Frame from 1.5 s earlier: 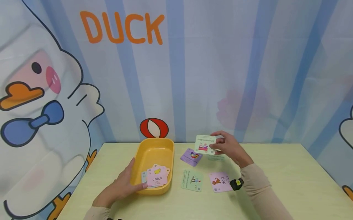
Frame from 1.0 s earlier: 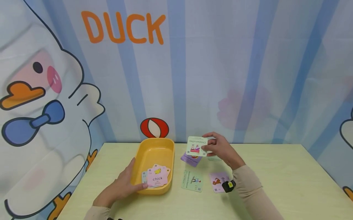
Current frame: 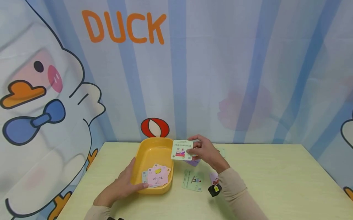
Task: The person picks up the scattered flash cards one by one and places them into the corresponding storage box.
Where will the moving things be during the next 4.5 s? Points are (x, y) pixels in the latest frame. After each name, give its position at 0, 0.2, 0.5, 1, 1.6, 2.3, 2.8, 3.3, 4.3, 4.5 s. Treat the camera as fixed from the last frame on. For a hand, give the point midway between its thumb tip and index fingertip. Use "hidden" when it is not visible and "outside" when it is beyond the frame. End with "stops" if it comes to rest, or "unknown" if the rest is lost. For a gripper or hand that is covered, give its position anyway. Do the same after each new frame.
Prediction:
green Children's Day flash card: (182, 150) (180, 151) (179, 151) (174, 154) (168, 158) (165, 160) (162, 162) (160, 163) (157, 164) (157, 164)
right hand: (186, 142) (185, 143) (183, 144) (178, 146) (173, 150) (169, 152) (167, 153) (165, 155) stops

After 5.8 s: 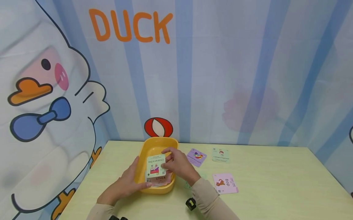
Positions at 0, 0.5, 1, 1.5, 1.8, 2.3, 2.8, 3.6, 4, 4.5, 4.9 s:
green Children's Day flash card: (156, 166) (156, 166) (156, 166) (156, 167) (156, 167) (156, 167) (155, 167) (158, 175) (159, 179) stops
right hand: (162, 156) (162, 157) (162, 157) (163, 157) (163, 158) (162, 158) (162, 158) (162, 158) (162, 158) (166, 157) (172, 157)

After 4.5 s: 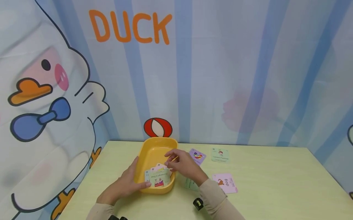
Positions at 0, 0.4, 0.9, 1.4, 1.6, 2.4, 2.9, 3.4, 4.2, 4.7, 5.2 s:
right hand: (166, 157) (171, 157) (183, 157) (195, 157) (199, 158) (215, 160) (219, 162) (222, 165) (222, 170) stops

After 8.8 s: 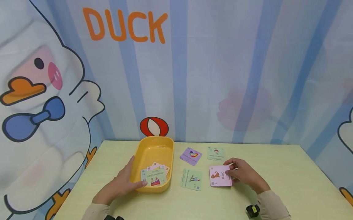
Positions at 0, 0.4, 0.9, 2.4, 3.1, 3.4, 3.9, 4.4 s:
pink dog flash card: (221, 176) (220, 174) (219, 171) (203, 164) (193, 160) (188, 159) (180, 159) (172, 160)
right hand: (220, 164) (220, 162) (219, 159) (205, 153) (196, 150) (191, 150) (185, 149) (177, 151)

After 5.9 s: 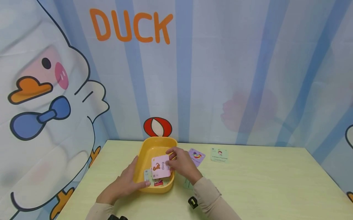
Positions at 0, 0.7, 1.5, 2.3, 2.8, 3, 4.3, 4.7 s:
right hand: (167, 155) (167, 156) (188, 153) (210, 147) (216, 145) (217, 146) (216, 148) (217, 149)

